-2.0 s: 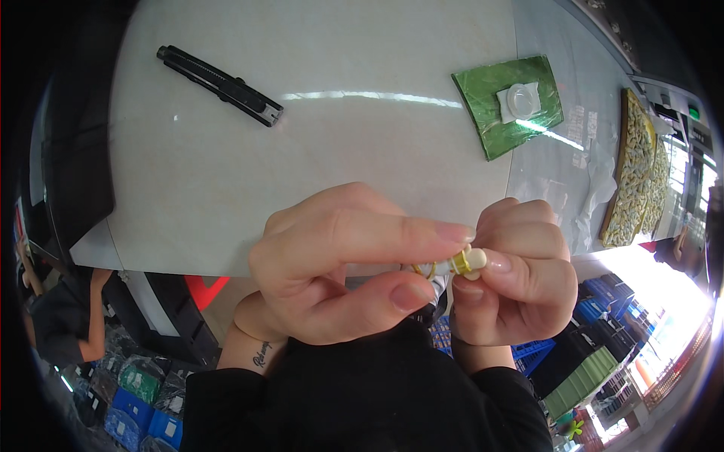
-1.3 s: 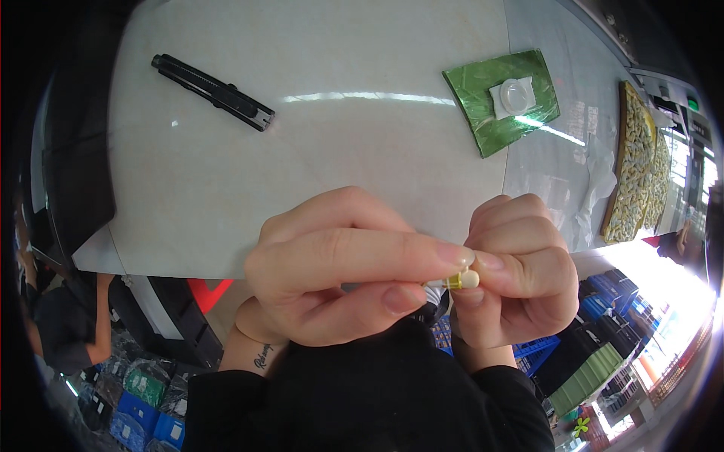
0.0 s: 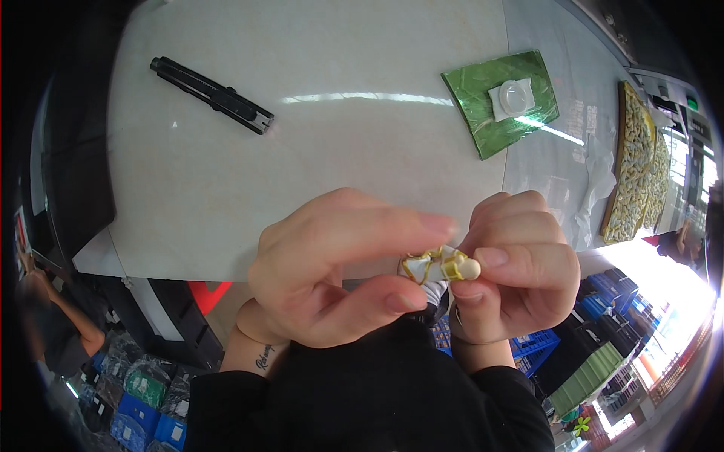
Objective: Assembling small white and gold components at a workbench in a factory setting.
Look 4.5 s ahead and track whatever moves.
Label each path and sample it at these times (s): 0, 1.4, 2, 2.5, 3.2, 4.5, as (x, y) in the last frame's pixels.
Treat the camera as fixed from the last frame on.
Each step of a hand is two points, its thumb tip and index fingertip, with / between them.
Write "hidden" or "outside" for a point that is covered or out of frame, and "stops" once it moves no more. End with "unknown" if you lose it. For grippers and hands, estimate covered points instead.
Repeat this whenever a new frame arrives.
white and gold figurine torso with two arms: (439, 267) (399, 291) (432, 272) (434, 266) (414, 275) (439, 310)
left hand: (420, 331)/(420, 229) (371, 274)/(430, 260) (399, 319)/(411, 241) (412, 342)/(402, 236) (379, 259)/(400, 221) (439, 337)/(421, 284)
right hand: (438, 291)/(488, 257) (374, 320)/(443, 303) (424, 283)/(456, 246) (437, 300)/(476, 244) (380, 309)/(450, 257) (423, 299)/(440, 256)

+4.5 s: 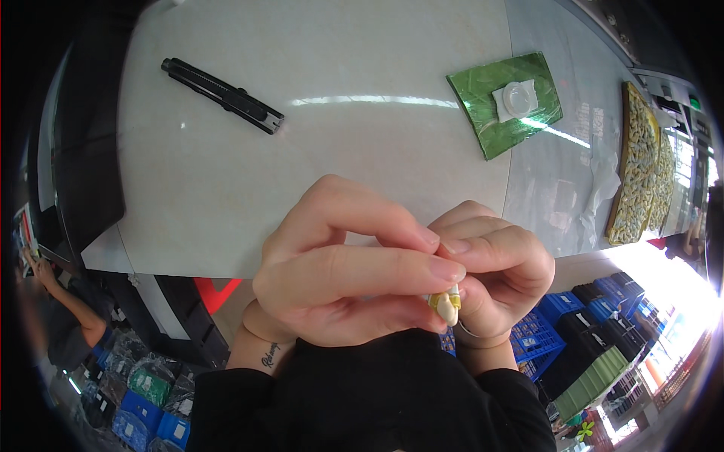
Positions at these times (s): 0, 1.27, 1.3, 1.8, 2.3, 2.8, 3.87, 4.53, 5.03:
left hand: (446, 331)/(429, 277) (437, 297)/(459, 246) (437, 298)/(460, 250) (438, 296)/(470, 281) (437, 296)/(470, 284) (435, 295)/(467, 283) (452, 317)/(433, 276) (442, 322)/(428, 280) (440, 324)/(426, 285)
right hand: (431, 293)/(447, 251) (421, 345)/(478, 294) (420, 346)/(478, 295) (425, 349)/(477, 295) (426, 350)/(478, 296) (430, 347)/(477, 295) (418, 349)/(477, 296) stops

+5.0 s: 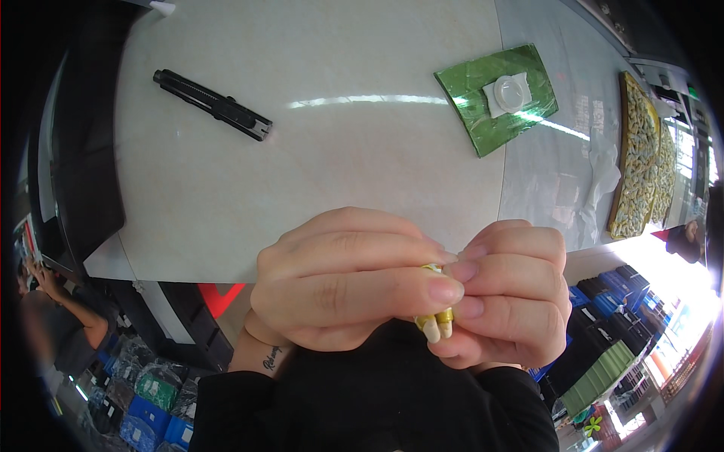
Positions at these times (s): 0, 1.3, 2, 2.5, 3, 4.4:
white and gold figurine torso: hidden hidden hidden (445, 275) (420, 264) (391, 250)
small white and gold figurine arm: hidden hidden hidden hidden (555, 196) (532, 95)
right hand: (410, 353)/(465, 300) (648, 197)/(649, 193) (663, 192)/(664, 188) (647, 187)/(646, 187) (544, 204)/(562, 193) (541, 101)/(541, 91)

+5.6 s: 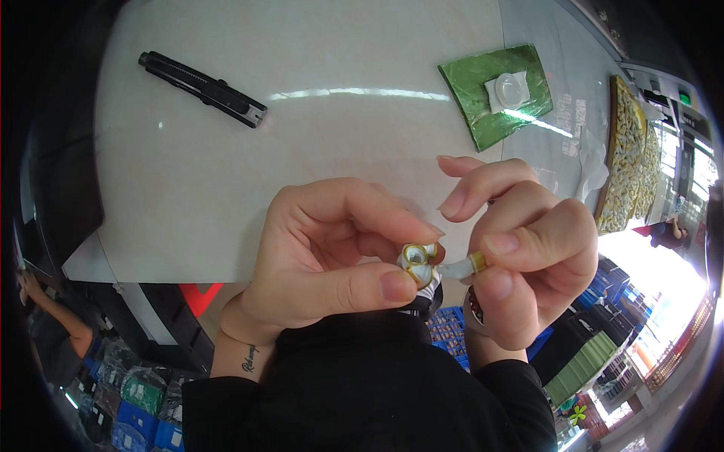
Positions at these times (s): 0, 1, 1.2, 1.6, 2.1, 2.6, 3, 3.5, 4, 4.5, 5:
white and gold figurine torso: (419, 262) (432, 260) (437, 259) (403, 243) (399, 256) (401, 253) (380, 240) (373, 230) (375, 227) (400, 258) (406, 269)
small white and gold figurine arm: (464, 267) (454, 268) (462, 260) (414, 216) (397, 241) (411, 262) (379, 257) (385, 242) (396, 238) (407, 291) (414, 307)
small white and gold figurine arm: hidden hidden hidden hidden hidden hidden (560, 155) (536, 95) (524, 95) (552, 246) (453, 292)
left hand: (400, 295)/(415, 237) (420, 285)/(434, 238) (418, 275)/(440, 220) (366, 221)/(387, 196) (369, 243)/(389, 202) (364, 263)/(384, 199) (345, 274)/(391, 195) (347, 263)/(381, 188) (361, 269)/(366, 177) (403, 286)/(392, 207) (410, 284)/(398, 238)
right hand: (472, 298)/(492, 254) (453, 279)/(479, 259) (609, 293)/(625, 206) (660, 191)/(660, 186) (644, 186)/(643, 185) (672, 199)/(671, 187) (575, 171)/(576, 154) (547, 110)/(546, 100) (541, 113)/(537, 103) (550, 261)/(582, 242) (429, 303)/(485, 314)

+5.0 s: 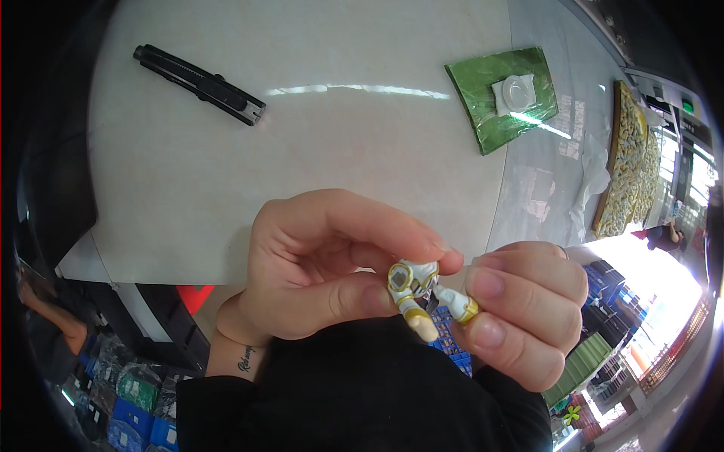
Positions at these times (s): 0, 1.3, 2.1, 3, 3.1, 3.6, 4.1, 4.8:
white and gold figurine torso: (411, 279) (429, 306) hidden (422, 282) (423, 279) (426, 272) (421, 282) (417, 291)
small white and gold figurine arm: (417, 319) (440, 326) (450, 324) (447, 308) (449, 306) (442, 305) (420, 320) (424, 307)
small white and gold figurine arm: (457, 303) (453, 299) (461, 303) (456, 279) (457, 278) (459, 284) (446, 307) (443, 307)
left hand: (415, 296)/(402, 246) (391, 293)/(432, 273) (394, 291)/(437, 284) (415, 320)/(426, 245) (413, 329)/(425, 247) (426, 318)/(434, 238) (419, 327)/(428, 257) (403, 302)/(413, 269)
right hand: (432, 312)/(490, 327) (453, 284)/(479, 301) (460, 283)/(487, 301) (464, 311)/(485, 286) (464, 310)/(486, 284) (438, 329)/(480, 285) (417, 317)/(469, 307) (410, 310)/(464, 297)

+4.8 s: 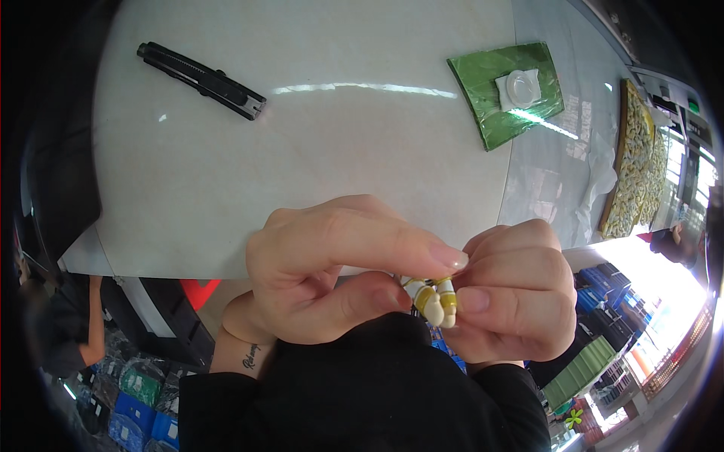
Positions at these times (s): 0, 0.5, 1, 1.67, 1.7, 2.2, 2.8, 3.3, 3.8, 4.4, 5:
white and gold figurine torso: (421, 286) (420, 278) (415, 282) (423, 280) (423, 280) (410, 295) (420, 309) (420, 295) (414, 294) (58, 371) hidden
small white and gold figurine arm: (428, 303) (411, 297) (392, 297) (393, 290) (394, 291) (424, 308) (431, 341) (450, 300) (438, 274) hidden hidden
small white and gold figurine arm: (448, 303) (398, 269) (386, 266) (391, 259) (391, 259) (448, 305) (453, 323) (469, 319) (456, 295) hidden hidden
left hand: (406, 297)/(418, 263) (378, 280)/(411, 228) (379, 275)/(421, 246) (385, 284)/(426, 243) (386, 285)/(425, 243) (405, 345)/(411, 261) (414, 351)/(422, 287) (411, 386)/(400, 272) (394, 389)/(394, 263) (59, 353)/(39, 311) unknown
right hand: (414, 306)/(469, 293) (407, 309)/(471, 260) (380, 304)/(440, 286) (382, 329)/(444, 285) (384, 328)/(446, 281) (415, 308)/(444, 261) (407, 305)/(438, 281) (425, 309)/(453, 270) (438, 310)/(452, 272) (605, 266)/(605, 242) (641, 203)/(643, 201)

